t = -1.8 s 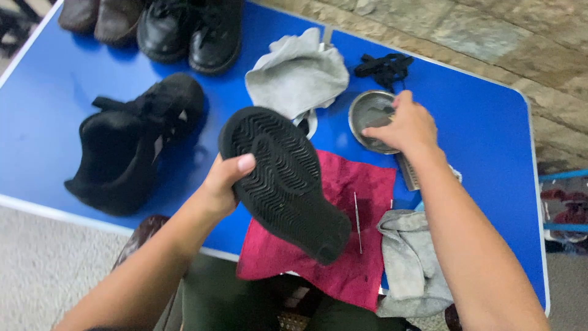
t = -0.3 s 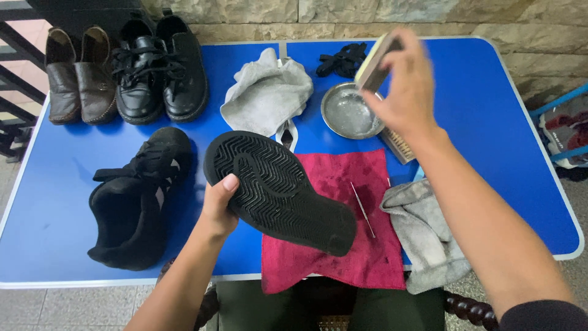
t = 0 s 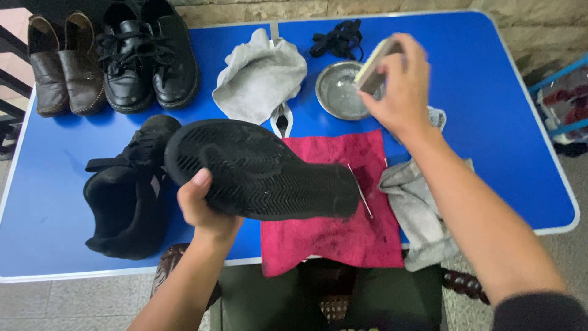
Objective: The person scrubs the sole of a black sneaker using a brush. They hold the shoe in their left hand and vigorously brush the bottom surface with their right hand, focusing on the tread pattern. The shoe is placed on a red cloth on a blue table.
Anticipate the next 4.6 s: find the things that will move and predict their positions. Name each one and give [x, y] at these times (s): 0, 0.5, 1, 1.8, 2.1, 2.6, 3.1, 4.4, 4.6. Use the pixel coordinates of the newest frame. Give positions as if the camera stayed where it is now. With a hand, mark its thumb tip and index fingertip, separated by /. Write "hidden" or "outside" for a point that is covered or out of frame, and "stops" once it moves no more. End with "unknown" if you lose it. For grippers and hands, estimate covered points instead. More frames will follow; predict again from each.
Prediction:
black sneaker with white stripes, unlaced: [259, 173] [297, 177] [322, 218] [335, 208] [321, 216] [331, 211] [332, 200] [335, 195] [329, 191]
wooden block brush with pale yellow bristles: [375, 66] [374, 157] [367, 172] [384, 151] [366, 174] [398, 155] [351, 201] [367, 200] [354, 209]
left hand: [206, 177]/[216, 145] [288, 186]/[240, 141] [341, 302]/[324, 241] [303, 223]/[277, 212] [299, 219]/[298, 197] [311, 224]/[302, 194] [316, 233]/[309, 201] [314, 189]/[333, 202] [315, 193]/[318, 181]
right hand: [360, 91]/[383, 71] [363, 175]/[404, 137] [358, 187]/[384, 156] [372, 172]/[403, 138] [355, 201]/[371, 164] [382, 169]/[404, 144] [338, 232]/[362, 186] [358, 239]/[387, 193] [344, 245]/[367, 203]

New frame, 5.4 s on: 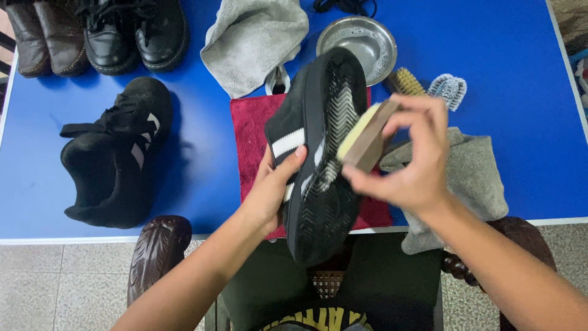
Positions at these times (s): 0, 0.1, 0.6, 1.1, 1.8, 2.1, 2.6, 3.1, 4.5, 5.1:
black sneaker with white stripes, unlaced: [320, 154] [312, 146] [321, 165] [311, 158] [293, 142] [291, 143] [294, 137] [302, 148] [323, 174] [332, 192]
wooden block brush with pale yellow bristles: [368, 136] [342, 161] [373, 124] [358, 147] [329, 188] [331, 184] [341, 167] [361, 135] [389, 104] [394, 105]
left hand: [303, 152]/[297, 135] [300, 148]/[291, 129] [309, 158]/[301, 141] [298, 154]/[292, 136] [283, 137]/[272, 127] [279, 132]/[269, 123] [280, 139]/[271, 121] [287, 145]/[285, 130] [315, 162]/[306, 146] [319, 174]/[315, 157]
right hand: [350, 166]/[388, 131] [327, 192]/[358, 163] [354, 153]/[402, 129] [346, 177]/[387, 151] [320, 223]/[360, 191] [321, 224]/[364, 188] [324, 202]/[369, 174] [343, 161]/[390, 138] [377, 133]/[429, 113] [377, 134]/[427, 109]

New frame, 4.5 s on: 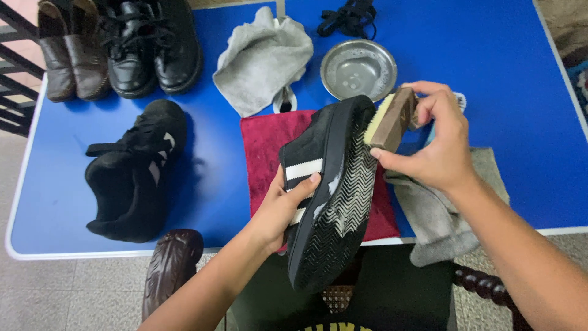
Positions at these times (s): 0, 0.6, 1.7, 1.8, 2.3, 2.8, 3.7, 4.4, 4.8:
black sneaker with white stripes, unlaced: [329, 187] [338, 204] [333, 193] [335, 193] [334, 185] [329, 190] [323, 180] [317, 187] [317, 179]
wooden block brush with pale yellow bristles: [390, 120] [394, 120] [414, 108] [412, 121] [412, 113] [413, 115] [407, 117] [376, 188] [389, 161]
left hand: [321, 174]/[312, 160] [325, 186]/[321, 170] [323, 191]/[317, 160] [326, 196]/[320, 164] [327, 191]/[318, 158] [318, 190]/[310, 159] [305, 176]/[300, 151] [305, 190]/[300, 159] [300, 183]/[296, 158]
right hand: [379, 147]/[427, 126] [379, 147]/[425, 123] [399, 124]/[444, 116] [401, 148]/[446, 132] [398, 132]/[440, 120] [395, 135]/[443, 125] [386, 144]/[438, 124] [363, 226]/[414, 194] [372, 189]/[422, 168]

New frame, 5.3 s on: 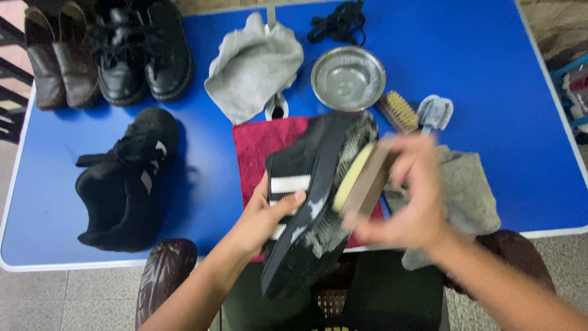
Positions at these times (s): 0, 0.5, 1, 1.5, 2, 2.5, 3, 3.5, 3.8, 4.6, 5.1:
black sneaker with white stripes, unlaced: [312, 195] [315, 197] [307, 199] [301, 186] [300, 191] [305, 193] [300, 189] [300, 188] [295, 179] [289, 177] [286, 182]
wooden block brush with pale yellow bristles: [364, 181] [397, 131] [352, 173] [355, 130] [349, 134] [357, 137] [339, 149] [340, 154] [344, 149] [318, 175] [320, 178]
left hand: [302, 194]/[297, 169] [303, 196]/[298, 168] [301, 188]/[295, 168] [297, 170]/[290, 157] [298, 178]/[290, 162] [301, 184]/[294, 167] [297, 176]/[290, 161] [293, 174]/[287, 163] [288, 176]/[278, 154] [290, 185]/[282, 159] [287, 187]/[280, 165]
right hand: [352, 212]/[393, 184] [374, 157]/[427, 140] [335, 209]/[386, 177] [342, 150]/[387, 133] [334, 155]/[382, 135] [340, 170]/[393, 140] [321, 179]/[371, 155] [326, 184]/[371, 158] [331, 178]/[378, 160] [310, 202]/[339, 184] [312, 208]/[332, 187]

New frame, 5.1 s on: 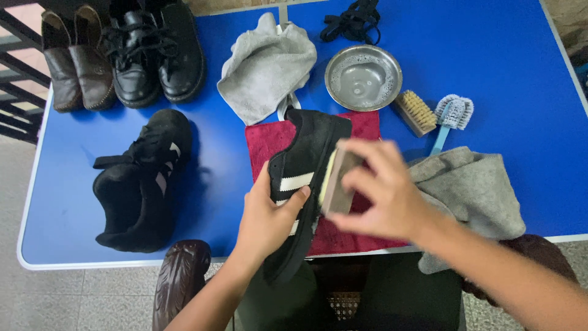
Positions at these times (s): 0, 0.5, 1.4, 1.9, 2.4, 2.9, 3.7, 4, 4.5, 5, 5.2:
black sneaker with white stripes, unlaced: [303, 184] [303, 192] [307, 197] [317, 176] [300, 194] [315, 197] [293, 194] [293, 198] [298, 196] [291, 183] [304, 182]
wooden block brush with pale yellow bristles: [339, 180] [358, 160] [368, 164] [404, 124] [349, 172] [390, 119] [409, 113] [398, 122] [378, 134] [326, 183] [363, 137]
left hand: [305, 188]/[297, 166] [301, 187]/[294, 159] [306, 195]/[302, 167] [308, 196]/[299, 181] [297, 182]/[285, 156] [309, 189]/[301, 162] [292, 184]/[263, 150] [291, 183]/[282, 147] [298, 134]/[280, 147] [275, 119]/[282, 149] [290, 113]/[306, 150]
right hand: [330, 211]/[352, 190] [349, 191]/[383, 181] [357, 201]/[403, 162] [400, 152]/[438, 118] [334, 210]/[379, 175] [377, 143]/[420, 125] [393, 129]/[438, 112] [384, 138]/[425, 117] [365, 154]/[402, 129] [313, 217]/[342, 189] [343, 170]/[380, 142]

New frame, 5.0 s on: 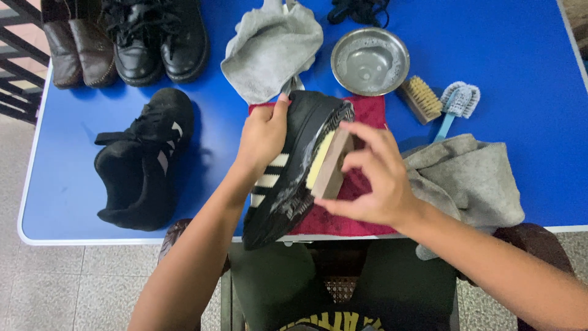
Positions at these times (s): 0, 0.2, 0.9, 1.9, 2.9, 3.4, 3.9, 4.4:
black sneaker with white stripes, unlaced: [294, 165] [307, 161] [286, 122] [304, 137] [318, 129] [284, 120] [286, 125] [285, 129]
wooden block brush with pale yellow bristles: [330, 163] [370, 115] [339, 93] [371, 47] [382, 125] [332, 124] [332, 110] [337, 104]
left hand: [280, 100]/[286, 131] [296, 91]/[310, 130] [228, 81]/[265, 74] [277, 92]/[275, 122] [305, 82]/[294, 117] [250, 46]/[254, 76] [254, 78]/[269, 100] [251, 78]/[262, 102]
right hand: [315, 196]/[346, 170] [348, 148]/[387, 120] [320, 139]/[364, 90] [344, 91]/[424, 44] [346, 173]/[428, 132] [312, 153]/[354, 125] [307, 158]/[376, 95] [314, 142]/[352, 85]

